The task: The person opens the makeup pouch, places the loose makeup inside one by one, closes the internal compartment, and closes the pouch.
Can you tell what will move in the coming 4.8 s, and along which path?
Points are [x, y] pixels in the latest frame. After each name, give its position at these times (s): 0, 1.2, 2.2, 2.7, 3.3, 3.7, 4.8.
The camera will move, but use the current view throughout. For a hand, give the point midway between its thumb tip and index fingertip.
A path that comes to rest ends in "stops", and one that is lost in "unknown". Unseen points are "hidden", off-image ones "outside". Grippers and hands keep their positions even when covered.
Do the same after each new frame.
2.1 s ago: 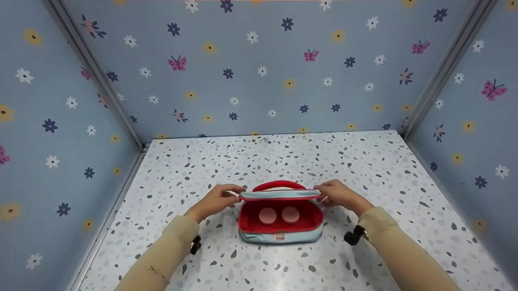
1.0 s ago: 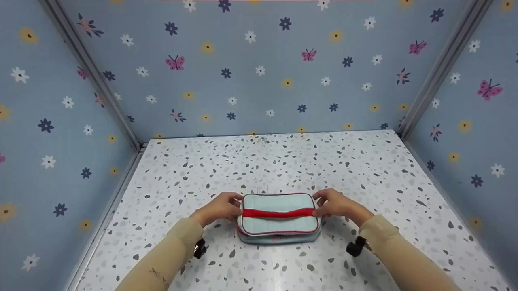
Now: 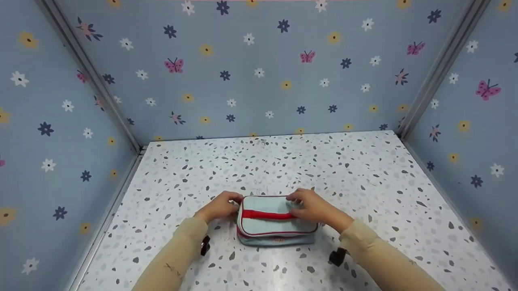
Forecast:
left hand: [237, 202] [253, 203] [252, 217] [252, 218] [253, 219] [262, 222] [267, 215]
right hand: [283, 202] [297, 186] [300, 192] [298, 196] [301, 199] [303, 197] [298, 185]

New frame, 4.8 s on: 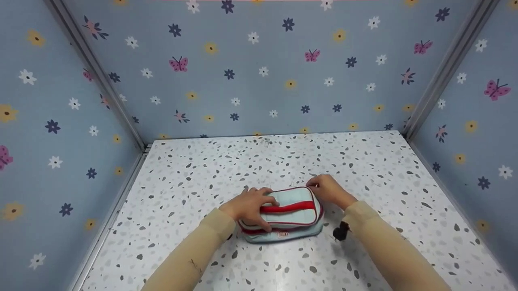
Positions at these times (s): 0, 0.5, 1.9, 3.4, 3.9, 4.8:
left hand: [270, 214] [271, 211] [271, 208] [276, 205] stops
right hand: [301, 185] [307, 187] [318, 202] [322, 208] [321, 206] [320, 191]

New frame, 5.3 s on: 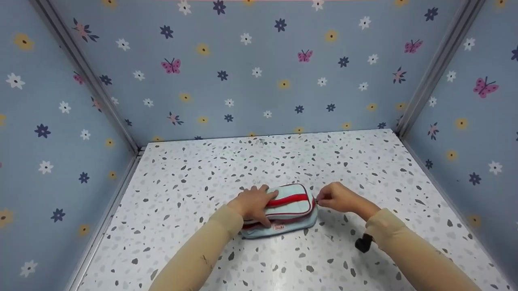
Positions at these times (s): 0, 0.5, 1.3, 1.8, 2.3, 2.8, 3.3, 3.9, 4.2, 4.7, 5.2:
right hand: [313, 199] [312, 207] [313, 207] [306, 214] [307, 213] [305, 219] [296, 221] [282, 224] [282, 225] [289, 204] [287, 198]

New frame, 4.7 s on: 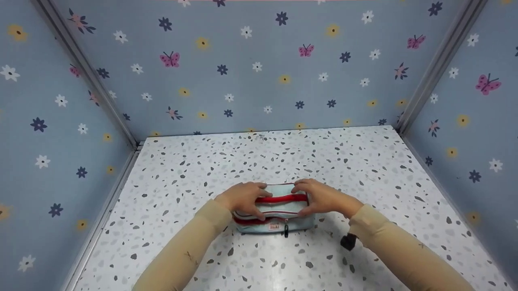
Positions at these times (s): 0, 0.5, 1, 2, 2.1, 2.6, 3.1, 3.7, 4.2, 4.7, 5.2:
light blue makeup pouch with red handle: [274, 209] [274, 200] stops
left hand: [263, 203] [262, 193] [264, 188] [280, 211] [281, 211] [280, 208] [274, 208] [272, 211] [268, 210] [261, 210] [245, 210]
right hand: [289, 201] [287, 194] [289, 190] [289, 189] [289, 190] stops

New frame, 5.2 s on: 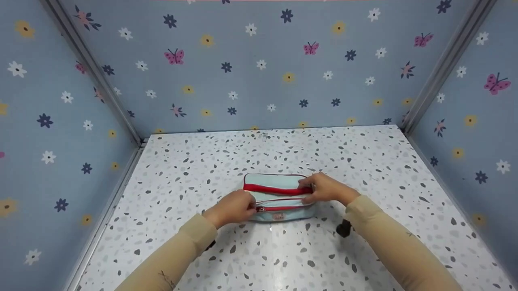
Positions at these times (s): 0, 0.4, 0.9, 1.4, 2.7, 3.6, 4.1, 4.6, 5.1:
left hand: [247, 208] [234, 207] [225, 199] [227, 197] [230, 198] [227, 190] [229, 185] [234, 180] [240, 177]
right hand: [294, 192] [295, 193] [296, 195] [294, 195] [273, 200] stops

